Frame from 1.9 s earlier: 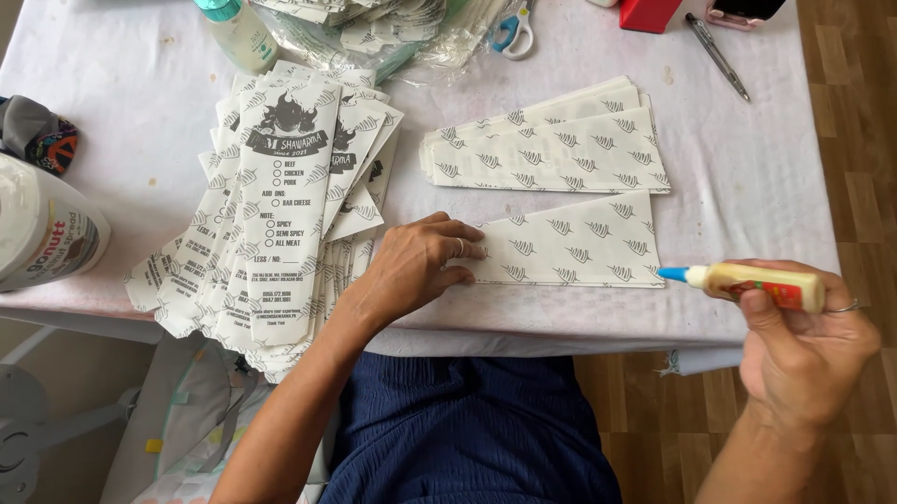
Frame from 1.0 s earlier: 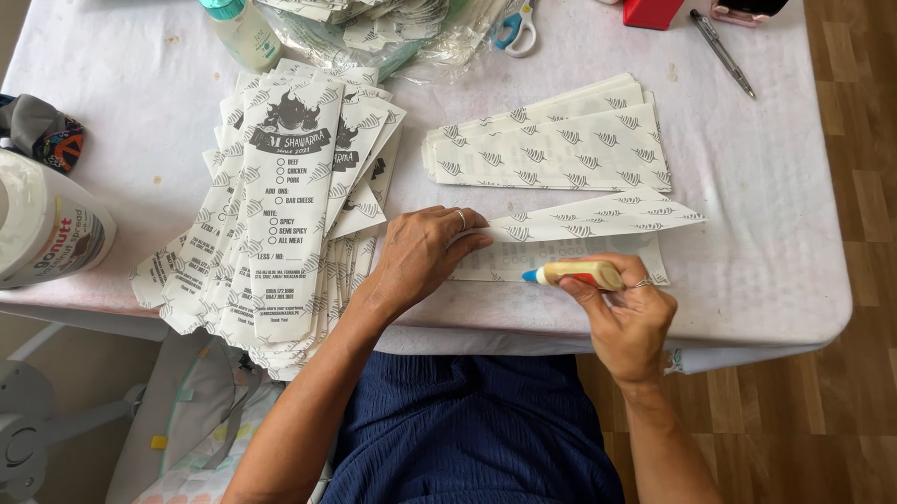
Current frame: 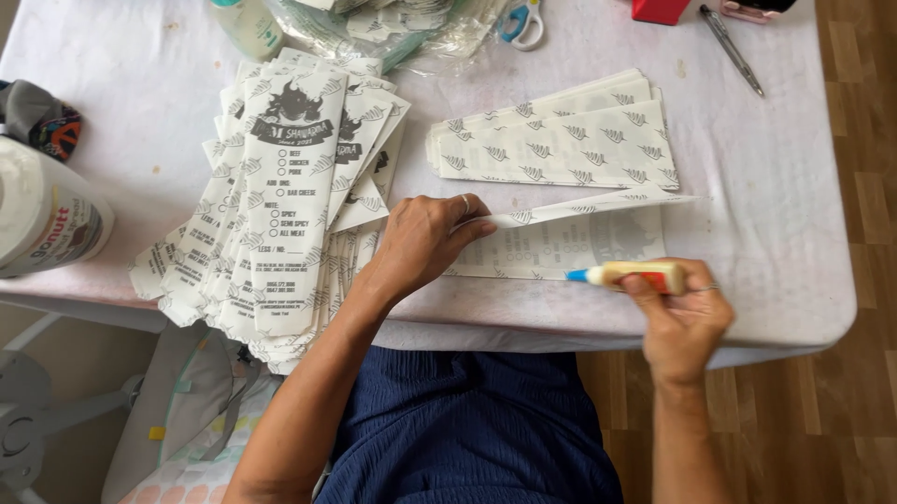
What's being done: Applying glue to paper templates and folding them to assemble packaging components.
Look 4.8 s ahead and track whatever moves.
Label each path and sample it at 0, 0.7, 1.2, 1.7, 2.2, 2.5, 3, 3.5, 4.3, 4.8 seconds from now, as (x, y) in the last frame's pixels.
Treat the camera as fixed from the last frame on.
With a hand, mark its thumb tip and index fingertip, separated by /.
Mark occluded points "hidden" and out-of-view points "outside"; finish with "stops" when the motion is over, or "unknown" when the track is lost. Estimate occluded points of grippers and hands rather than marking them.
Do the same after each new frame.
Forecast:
glue bottle with blue tip: (631, 276) (652, 254) (719, 260) stops
printed paper shawarma sleeve: (561, 238) (558, 240) (543, 246) (543, 244) (546, 243) (545, 246) (544, 247) (547, 247) (550, 247) (554, 248)
left hand: (490, 223)/(479, 223) (496, 262)/(490, 221) (470, 275)/(473, 272) (461, 279)/(474, 268) (464, 280)/(474, 271) (486, 301)/(500, 275) (488, 296)/(493, 274) (574, 242)/(571, 242) (509, 266)/(490, 226) (509, 276)/(483, 218)
right hand: (630, 275)/(652, 274) (685, 247)/(727, 229) (626, 283)/(619, 284) (623, 282)/(618, 281) (624, 280)/(619, 283) (605, 308)/(598, 280) (618, 287)/(623, 199) (619, 287)/(629, 193) (549, 270)/(564, 220) (539, 349)/(567, 262)

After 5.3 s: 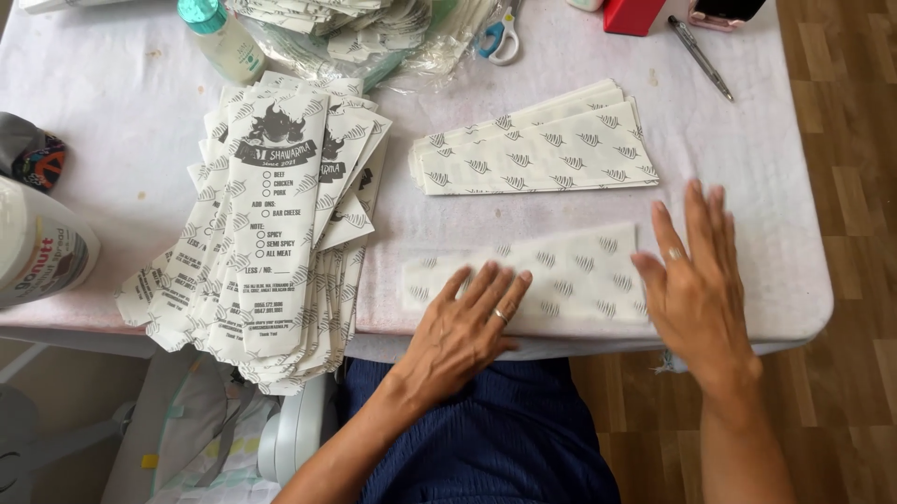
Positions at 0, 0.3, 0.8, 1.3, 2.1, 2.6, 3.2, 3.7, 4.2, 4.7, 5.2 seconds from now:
glue bottle with blue tip: (690, 262) (690, 262) (690, 262) (757, 276) (637, 278) (715, 281) (501, 278) (703, 265) (713, 271) stops
printed paper shawarma sleeve: (533, 277) (398, 234) (282, 225) stops
printed paper shawarma sleeve: (542, 154) (553, 155) (544, 246) (556, 243) (551, 242) (551, 243) (546, 239) (536, 259) (530, 257) stops
left hand: (519, 343)/(527, 276) (363, 242)/(349, 231) (436, 258)/(437, 238) (478, 276)/(482, 265) (479, 243)/(465, 250) (480, 244)/(467, 249) (466, 225)/(462, 233) (471, 272)/(464, 269) (456, 286)/(466, 277) (458, 288)/(464, 282) (463, 295)/(465, 280)
right hand: (637, 258)/(655, 203) (585, 200)/(564, 167) (668, 257)/(666, 236) (744, 272)/(753, 269) (637, 277)/(659, 269) (716, 274)/(743, 281) (509, 280)/(526, 273) (726, 243)/(756, 238) (606, 300)/(604, 294) stops

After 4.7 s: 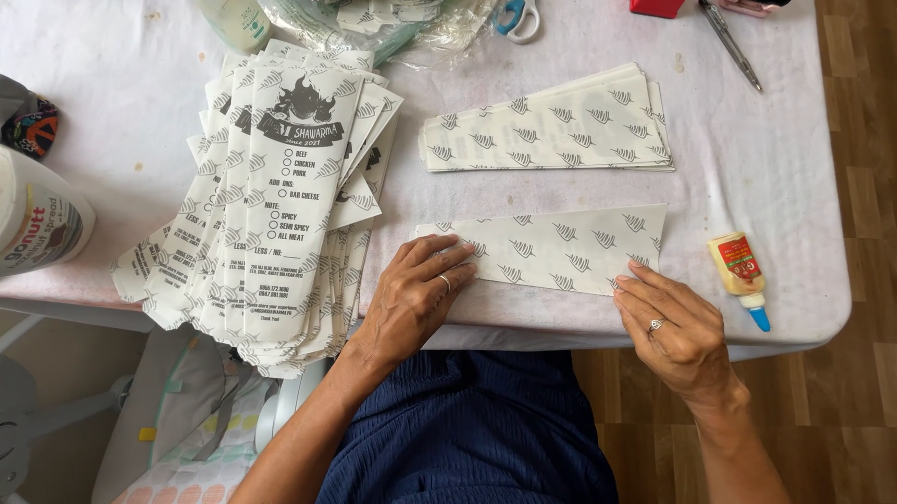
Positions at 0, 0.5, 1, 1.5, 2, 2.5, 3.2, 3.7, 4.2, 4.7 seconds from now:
printed paper shawarma sleeve: (542, 249) (543, 250) (542, 250) (541, 252) (542, 252) (541, 250) (545, 249) (528, 302) (285, 182) (290, 196)
printed paper shawarma sleeve: (544, 130) (544, 130) (544, 130) (544, 130) (544, 130) (544, 130) (544, 130) (544, 130) (534, 216) (553, 232)
left hand: (467, 278)/(473, 271) (473, 286)/(475, 271) (465, 291)/(472, 270) (470, 293)/(470, 275) (517, 257)/(529, 235) (495, 260)/(500, 209) (508, 280)/(495, 225) (488, 333)/(535, 291) (291, 189)/(290, 175) (491, 262)/(494, 240)
right hand: (619, 292)/(616, 296) (619, 290)/(615, 296) (606, 287)/(616, 276) (622, 302)/(634, 211) (622, 301)/(634, 206) (570, 256)/(574, 207) (547, 362)/(583, 268) (640, 206)/(641, 158) (608, 252)/(577, 235) (732, 268)/(756, 250)

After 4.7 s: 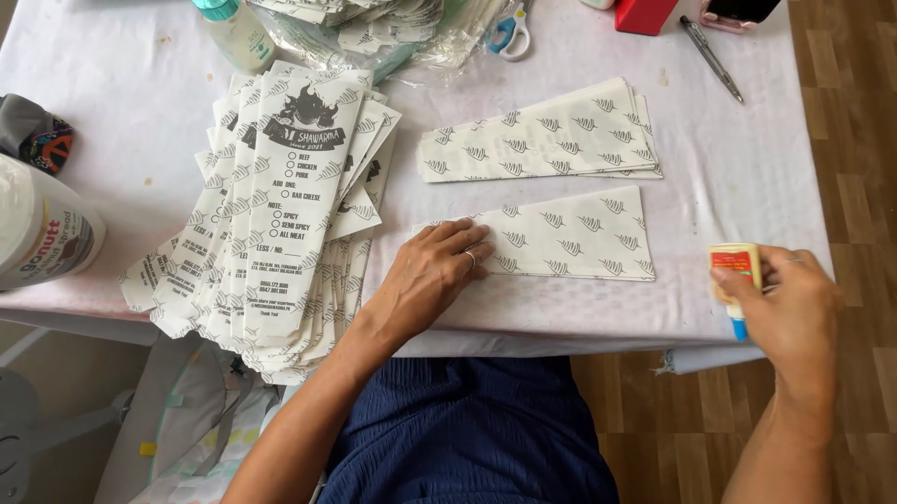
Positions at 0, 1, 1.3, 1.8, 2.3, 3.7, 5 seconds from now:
glue bottle with blue tip: (734, 277) (688, 278) (725, 286) (558, 268) (521, 254) (716, 257) (716, 257)
printed paper shawarma sleeve: (547, 238) (554, 236) (558, 238) (555, 230) (560, 224) (533, 236) (534, 246)
left hand: (488, 268)/(491, 247) (483, 226)/(472, 229) (482, 225)/(473, 226) (477, 216)/(474, 219) (481, 234)/(481, 230) (458, 269)/(462, 261) (507, 262)/(481, 271)
right hand: (721, 271)/(744, 254) (688, 278)/(720, 272) (729, 283)/(761, 285) (550, 269)/(575, 261) (543, 254)/(562, 235) (606, 275)/(602, 278) (610, 281)/(601, 219)

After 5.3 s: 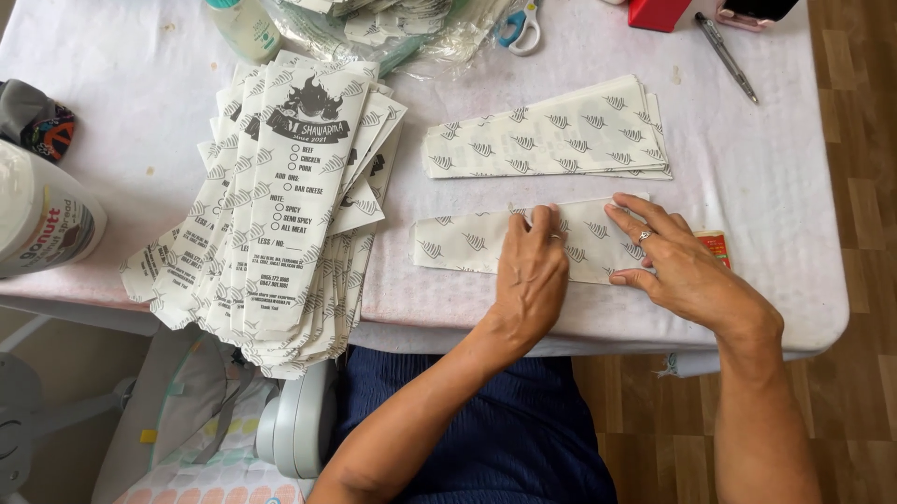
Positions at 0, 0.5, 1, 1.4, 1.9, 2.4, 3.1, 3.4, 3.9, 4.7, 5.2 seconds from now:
glue bottle with blue tip: (713, 251) (713, 251) (713, 251) (713, 251) (713, 251) (713, 251) (793, 272) (656, 276) (752, 282) (534, 277) (669, 267)
printed paper shawarma sleeve: (540, 242) (539, 243) (547, 237) (546, 241) (523, 284) (323, 183) (310, 204) stops
printed paper shawarma sleeve: (542, 136) (542, 136) (542, 136) (542, 136) (544, 140) (545, 242) (572, 240) (569, 239) (569, 241) (562, 228) (563, 242)
left hand: (546, 244)/(554, 235) (405, 278)/(411, 214) (499, 264)/(487, 219) (500, 270)/(504, 222) (468, 300)/(478, 244) (353, 209)/(359, 188) (494, 247)/(481, 264) (491, 238)/(481, 241) (490, 237)/(483, 239) (481, 219)/(482, 225) (496, 273)/(495, 268)
right hand: (616, 281)/(607, 208) (617, 243)/(619, 202) (673, 205)/(697, 181) (602, 339)/(654, 277) (595, 191)/(586, 143) (603, 274)/(580, 255) (766, 284)/(807, 266) (630, 286)/(651, 267) (744, 275)/(764, 283) (530, 280)/(544, 273) (676, 252)/(711, 230)

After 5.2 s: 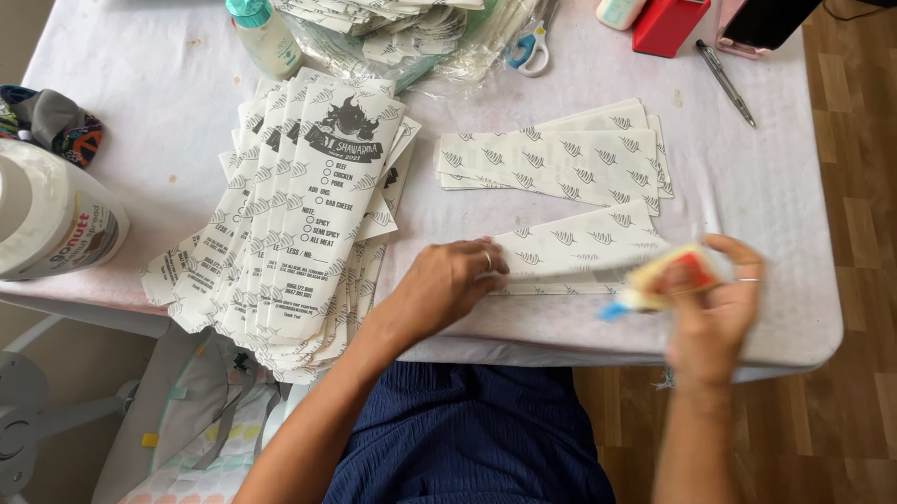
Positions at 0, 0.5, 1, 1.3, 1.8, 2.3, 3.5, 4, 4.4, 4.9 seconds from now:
glue bottle with blue tip: (670, 277) (735, 276) stops
printed paper shawarma sleeve: (568, 252) (555, 254) (550, 250) (550, 250) (549, 256) (550, 260) (550, 261) (541, 295) (309, 209) (303, 208)
printed paper shawarma sleeve: (551, 164) (551, 164) (551, 164) (551, 164) (551, 164) (551, 164) (551, 164) (551, 164) (553, 169) (569, 259)
left hand: (502, 280)/(502, 275) (504, 285)/(502, 281) (495, 285)/(500, 281) (493, 286)/(501, 278) (502, 303)/(507, 285) (560, 257)/(571, 257) (533, 312)/(532, 256) (502, 333)/(500, 319) (279, 218)/(239, 193) (511, 293)/(514, 270)
right hand: (676, 264)/(711, 243) (622, 294)/(619, 290) (621, 287)/(618, 289) (620, 287)/(617, 287) (604, 291)/(595, 246) (625, 300)/(627, 216) (593, 297)/(594, 238) (656, 230)/(667, 190) (629, 208)/(604, 198) (723, 289)/(764, 258)

